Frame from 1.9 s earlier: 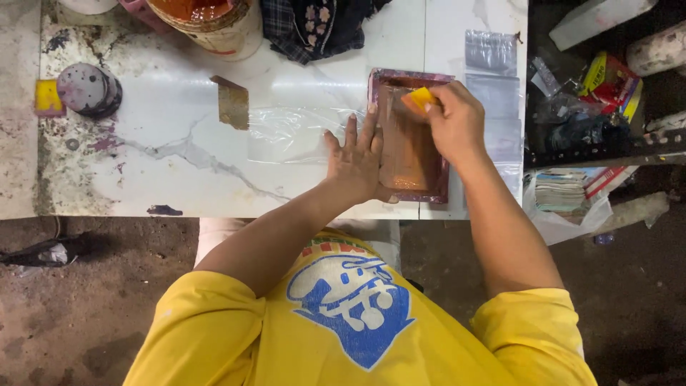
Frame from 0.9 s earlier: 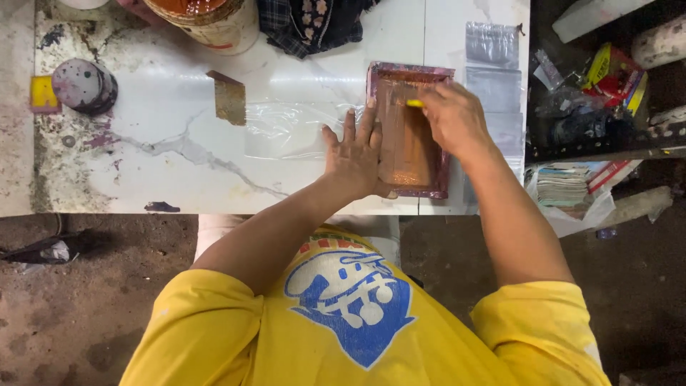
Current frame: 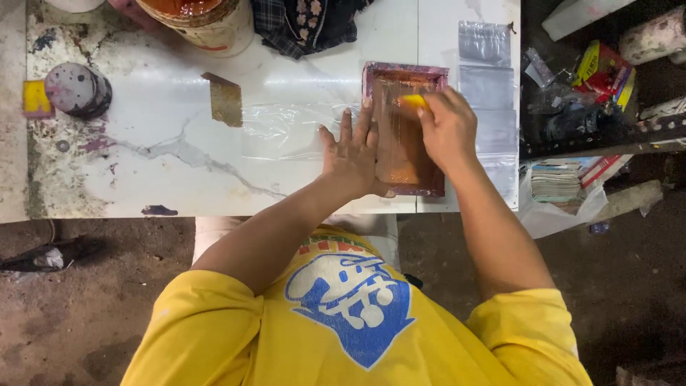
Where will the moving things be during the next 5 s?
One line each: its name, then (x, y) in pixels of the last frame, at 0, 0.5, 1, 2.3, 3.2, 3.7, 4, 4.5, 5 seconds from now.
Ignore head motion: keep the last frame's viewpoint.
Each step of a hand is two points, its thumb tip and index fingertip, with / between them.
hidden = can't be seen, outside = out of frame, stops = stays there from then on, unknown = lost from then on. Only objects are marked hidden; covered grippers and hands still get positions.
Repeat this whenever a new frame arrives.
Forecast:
yellow squeegee: (413, 101) (397, 77) (393, 151) (405, 84) (402, 185) (414, 186) stops
left hand: (393, 195)/(372, 125) (395, 196)/(374, 122) (391, 195)/(373, 124) (393, 197)/(374, 122) (387, 188)/(373, 125) (376, 179)/(348, 116) (287, 171)/(254, 122) (298, 173)/(277, 132) (290, 146)/(265, 113)
right hand: (418, 108)/(421, 103) (408, 77)/(400, 72) (398, 148)/(404, 154) (417, 85)/(409, 82) (410, 193)/(414, 192) (446, 199)/(452, 185) (450, 186)/(453, 184) (442, 180)/(449, 177) (438, 177)/(448, 178)

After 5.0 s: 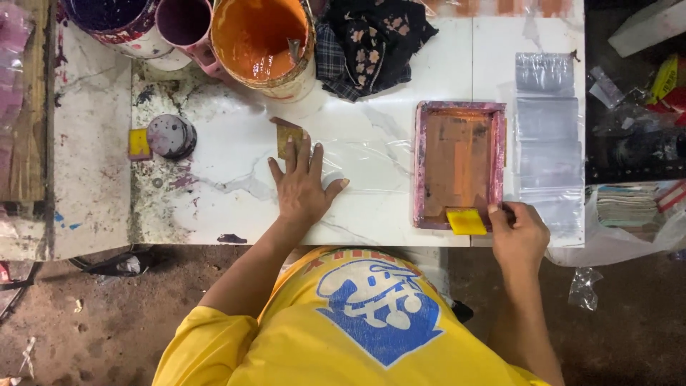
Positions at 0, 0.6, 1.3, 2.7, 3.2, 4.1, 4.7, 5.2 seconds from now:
yellow squeegee: (466, 222) (466, 222) (466, 222) (516, 232) (515, 233) (484, 233) (408, 222) (408, 222)
pink wooden screen-printing frame: (459, 165) (461, 165) (464, 164) (524, 162) (522, 160) (481, 163) (407, 165) (413, 167)
left hand: (344, 179)/(320, 148) (344, 179)/(320, 147) (342, 177)/(318, 146) (417, 202)/(409, 160) (442, 199)/(438, 157) (396, 190)/(382, 147) (364, 199)/(357, 184) (360, 195)/(357, 181)
right hand: (491, 208)/(502, 208) (492, 202)/(499, 207) (497, 204)/(499, 207) (543, 219)/(543, 219) (544, 219)/(544, 219) (509, 215)/(512, 215) (438, 208)/(445, 212) (450, 218)/(446, 207)

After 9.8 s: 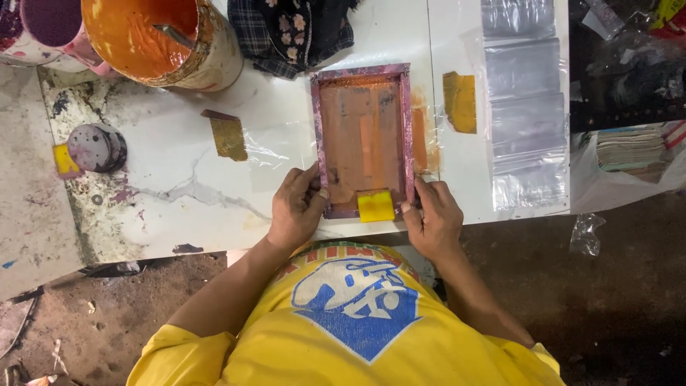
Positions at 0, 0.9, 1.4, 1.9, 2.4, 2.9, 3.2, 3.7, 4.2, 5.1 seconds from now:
yellow squeegee: (375, 206) (375, 206) (375, 206) (375, 206) (375, 206) (375, 206) (365, 204) (370, 184) (364, 198) (376, 97)
left hand: (322, 191)/(317, 167) (321, 190)/(313, 164) (325, 189)/(316, 166) (326, 190)/(317, 167) (327, 192)/(319, 168) (311, 194)/(305, 172) (331, 189)/(317, 164) (346, 214)/(324, 157) (341, 217)/(325, 160) (339, 217)/(323, 164)
right hand: (405, 202)/(411, 179) (426, 190)/(430, 174) (444, 135)/(456, 136) (446, 149)/(458, 149) (455, 185)/(448, 167) (419, 213)/(418, 196) (367, 220)/(363, 205) (377, 190)/(378, 189) (371, 200)/(376, 200) (378, 106)/(383, 100)

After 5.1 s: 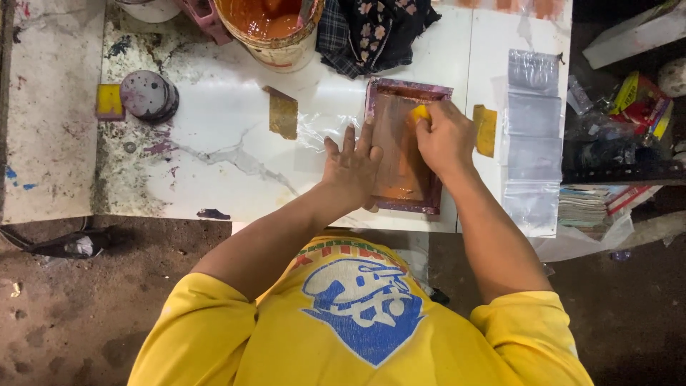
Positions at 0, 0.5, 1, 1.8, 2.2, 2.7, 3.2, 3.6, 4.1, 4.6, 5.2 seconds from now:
yellow squeegee: (419, 114) (415, 112) (419, 106) (400, 163) (415, 144) (405, 105) (398, 181) (409, 97) (406, 99) (394, 156) (416, 140)
left hand: (376, 208)/(370, 158) (379, 208)/(371, 158) (382, 206)/(373, 145) (383, 207)/(372, 137) stops
right hand: (420, 121)/(427, 117) (418, 118)/(424, 120) (424, 111)/(428, 109) (410, 170)/(410, 169) (421, 151)/(425, 144) (411, 109)/(416, 112) (412, 188)/(409, 185) (418, 102)/(419, 99) (412, 103)/(415, 101) (399, 159)/(401, 162) (419, 145)/(421, 141)

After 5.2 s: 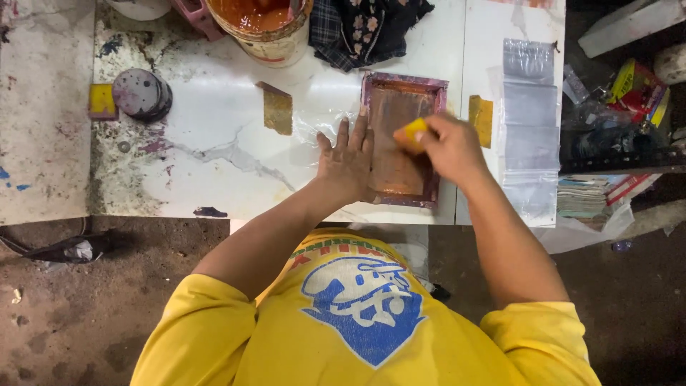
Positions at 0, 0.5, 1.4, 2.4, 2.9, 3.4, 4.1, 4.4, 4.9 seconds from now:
yellow squeegee: (412, 133) (407, 102) (400, 98) (375, 134) (379, 130) (382, 123) (377, 178) (394, 191) (418, 173)
left hand: (378, 202)/(369, 131) (380, 199)/(369, 131) (381, 199)/(368, 131) (375, 207)/(367, 135) (377, 208)/(368, 136) (374, 203)/(367, 137) (372, 203)/(365, 134) (375, 203)/(365, 136) (331, 166)/(316, 129)
right hand: (415, 138)/(417, 134) (409, 110)/(416, 109) (405, 101)/(406, 102) (384, 137)/(382, 136) (382, 133)/(381, 130) (389, 130)/(387, 122) (387, 182)/(393, 185) (410, 189)/(403, 190) (422, 178)/(422, 181)

